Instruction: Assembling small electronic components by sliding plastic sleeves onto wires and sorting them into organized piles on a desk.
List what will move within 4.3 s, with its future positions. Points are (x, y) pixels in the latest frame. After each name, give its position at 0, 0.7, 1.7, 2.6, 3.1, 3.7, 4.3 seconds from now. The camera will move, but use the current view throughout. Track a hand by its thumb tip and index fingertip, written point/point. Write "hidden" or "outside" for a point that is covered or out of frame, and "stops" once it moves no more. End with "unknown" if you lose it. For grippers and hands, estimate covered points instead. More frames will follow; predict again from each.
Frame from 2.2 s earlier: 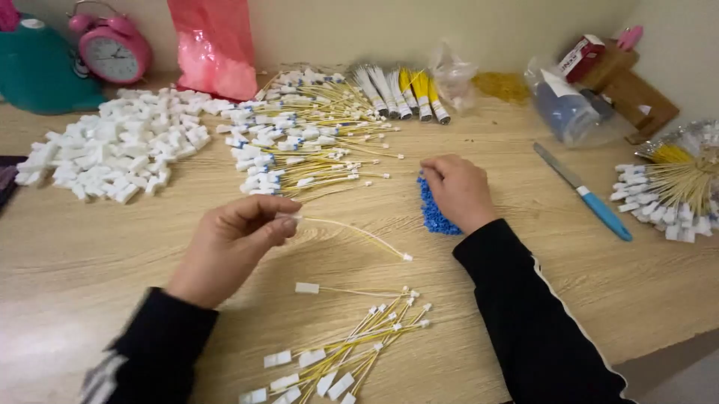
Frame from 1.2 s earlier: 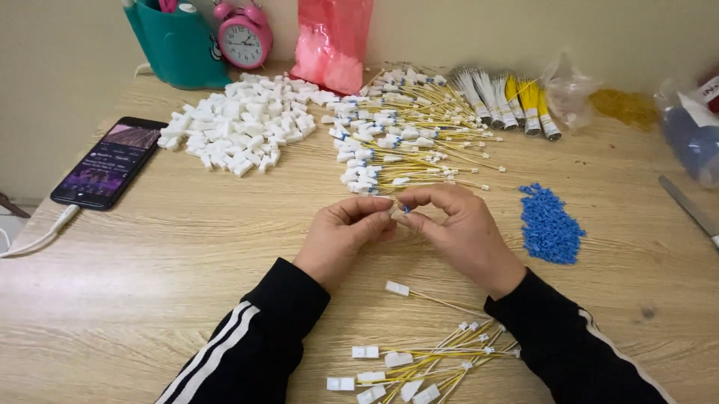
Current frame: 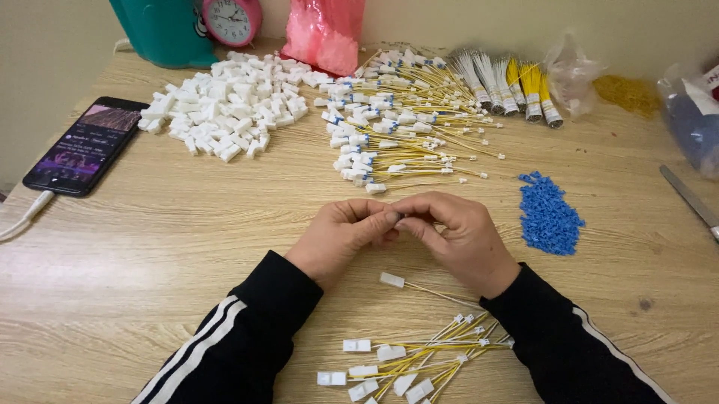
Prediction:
yellow wire with white connectors: (404, 218) (406, 215) (402, 229) (405, 184) (413, 182) stops
yellow wire with white connectors: (435, 293) (435, 293) (435, 293) (399, 274) (440, 228) (440, 232) (397, 219)
small blue plastic clip: (401, 215) (407, 215) (408, 230) (372, 189) hidden hidden hidden
left hand: (395, 217)/(398, 216) (383, 211)/(388, 194) (387, 219)/(392, 200) (379, 203)/(374, 178) (388, 218)/(392, 209) (390, 216)/(394, 209) (384, 213)/(387, 204)
right hand: (402, 223)/(393, 208) (409, 217)/(405, 209) (410, 231)/(402, 220) (402, 283)/(416, 272) (506, 165)/(503, 157) (516, 165)/(513, 164) (415, 216)/(422, 200)

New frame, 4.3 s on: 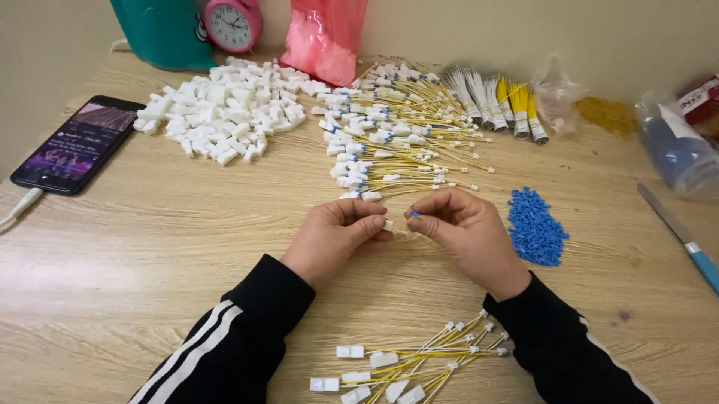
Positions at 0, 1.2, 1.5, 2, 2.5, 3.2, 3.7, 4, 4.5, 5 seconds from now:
yellow wire with white connectors: (391, 226) (425, 262) (437, 277) (398, 246) (410, 226) (401, 227) (398, 236) (385, 206) (392, 203) (393, 203)
yellow wire with white connectors: (409, 351) (409, 351) (409, 351) (409, 351) (409, 351) (409, 351) (409, 351) (409, 351) (354, 319) (420, 232)
small blue plastic clip: (415, 213) (399, 229) (400, 230) (403, 233) (403, 225) (400, 226) (404, 235) (384, 208) hidden hidden
left hand: (379, 220)/(382, 211) (393, 234)/(396, 232) (391, 233)/(398, 232) (393, 234)/(396, 230) (380, 217)/(387, 207) (380, 217)/(384, 205) (390, 229)/(393, 208) (371, 209)/(374, 192) (368, 207)/(374, 200) (381, 227)/(386, 217)
right hand: (409, 224)/(416, 208) (401, 234)/(398, 226) (403, 237)/(399, 225) (405, 240)/(400, 232) (409, 232)/(406, 222) (409, 233)/(404, 223) (406, 238)/(406, 228) (387, 249)/(392, 232) (359, 324)/(370, 313) (452, 202)/(444, 192)

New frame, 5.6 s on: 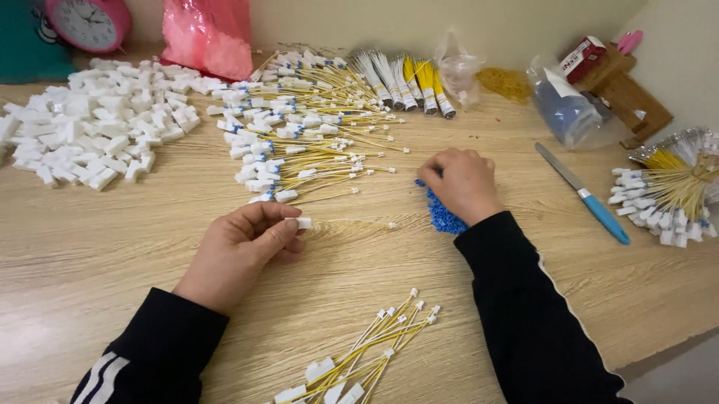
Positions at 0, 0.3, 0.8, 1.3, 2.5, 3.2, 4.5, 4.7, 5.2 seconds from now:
yellow wire with white connectors: (340, 222) (339, 222) (341, 219) (311, 234) (314, 201) (316, 230) (308, 240) (310, 235) (317, 226)
small blue plastic clip: hidden hidden hidden hidden (325, 237) hidden (306, 225) (308, 219) (312, 226)
left hand: (293, 225)/(298, 216) (294, 224)/(296, 215) (296, 225)/(298, 213) (302, 230)/(306, 223) (272, 202)/(280, 201) (304, 228)/(311, 217) (305, 227)/(309, 225) (302, 221)/(309, 221) (293, 217)/(298, 204)
right hand: (424, 170)/(427, 172) (423, 176)/(421, 173) (395, 170)/(394, 168) (313, 221)/(304, 221) (347, 245)/(335, 232) (324, 213)/(318, 215) (312, 229)/(302, 218) (316, 227)/(309, 215) (317, 229)/(308, 222)

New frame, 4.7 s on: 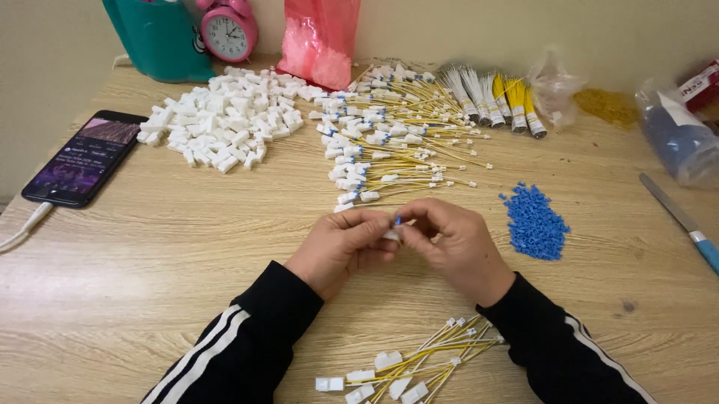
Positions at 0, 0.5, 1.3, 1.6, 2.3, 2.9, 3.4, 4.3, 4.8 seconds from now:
yellow wire with white connectors: (394, 236) (404, 227) (398, 236) (384, 216) (394, 209) (412, 206) (412, 206) (412, 206) hidden
yellow wire with white connectors: hidden hidden (427, 348) (427, 348) (386, 288) (389, 263) (409, 238) (433, 228) (397, 222)
bunch of yellow connector wires: (411, 362) (411, 362) (411, 362) (411, 362) (384, 309) (393, 298) stops
small blue plastic clip: (397, 220) (397, 227) (401, 236) (381, 215) hidden hidden hidden hidden hidden
left hand: (387, 222)/(393, 223) (380, 217)/(384, 207) (390, 232)/(388, 226) (368, 213)/(371, 204) (363, 211)/(368, 197) (371, 210)/(378, 202) (377, 228)/(380, 222) (375, 218)/(380, 212) (373, 222)/(378, 209)
right hand: (402, 229)/(397, 217) (403, 231)/(396, 223) (404, 240)/(404, 231) (393, 247)/(396, 233) (385, 310)/(385, 290) (393, 270)/(392, 262) (403, 259)/(397, 226) (504, 181)/(505, 184) (402, 228)/(397, 222)

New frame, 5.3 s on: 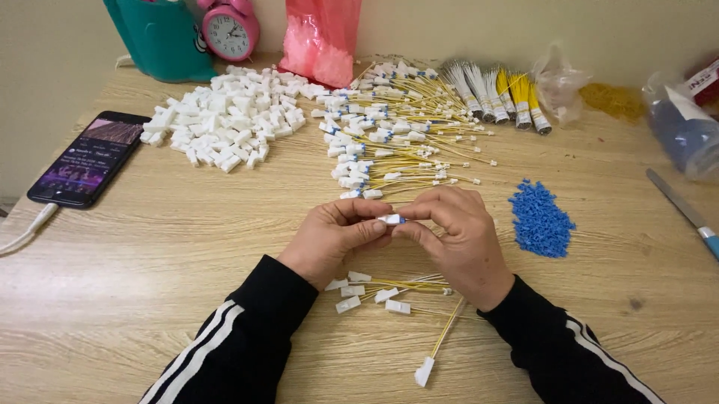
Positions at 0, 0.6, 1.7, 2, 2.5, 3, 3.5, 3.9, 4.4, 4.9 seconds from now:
yellow wire with white connectors: (404, 220) (404, 224) (400, 236) (399, 232) (399, 229) (398, 232) (406, 207) (412, 209) stops
yellow wire with white connectors: (400, 284) (400, 284) (400, 284) (400, 284) (400, 284) (400, 284) (400, 284) (367, 268) (385, 221) (421, 223)
small blue plastic clip: (402, 220) (398, 224) (404, 236) (401, 232) (401, 230) (401, 232) (381, 213) (380, 215) hidden hidden
left hand: (386, 228)/(388, 209) (385, 230)/(383, 210) (390, 237)/(385, 224) (387, 231)/(383, 218) (388, 229)/(382, 218) (391, 234)/(384, 223) (366, 205)/(365, 180) (368, 204)/(374, 193) (383, 238)/(392, 221) (364, 200)/(375, 201)
right hand: (395, 226)/(398, 217) (397, 231)/(393, 217) (403, 237)/(404, 233) (402, 231)/(400, 230) (402, 230)/(400, 229) (403, 234)/(402, 231) (377, 300)/(381, 283) (377, 281)/(387, 274) (403, 236)/(396, 230) (522, 204)/(525, 199)

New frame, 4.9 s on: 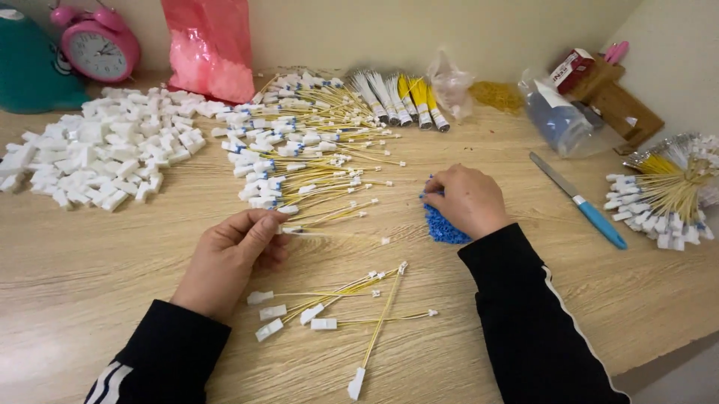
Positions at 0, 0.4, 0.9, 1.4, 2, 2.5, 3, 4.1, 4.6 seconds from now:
yellow wire with white connectors: (331, 235) (336, 228) (317, 228) (299, 232) (303, 235) (308, 235) (305, 237) (304, 249) (301, 231)
small blue plastic clip: hidden hidden (341, 215) (313, 238) (310, 237) (302, 237) (305, 237) (309, 249) (302, 230)
left hand: (270, 220)/(284, 219) (278, 223)/(294, 217) (280, 224)/(292, 217) (284, 233)/(295, 217) (290, 236)/(296, 226) (285, 230)/(289, 222) (287, 234)/(290, 226) (291, 245)/(291, 236) (289, 231)/(289, 220)
right hand: (429, 199)/(431, 194) (425, 191)/(429, 196) (346, 210)/(336, 187) (317, 247)/(307, 219) (311, 249)/(309, 232) (304, 245)/(302, 234) (302, 244)/(298, 233) (309, 252)/(305, 240) (302, 239)/(305, 227)

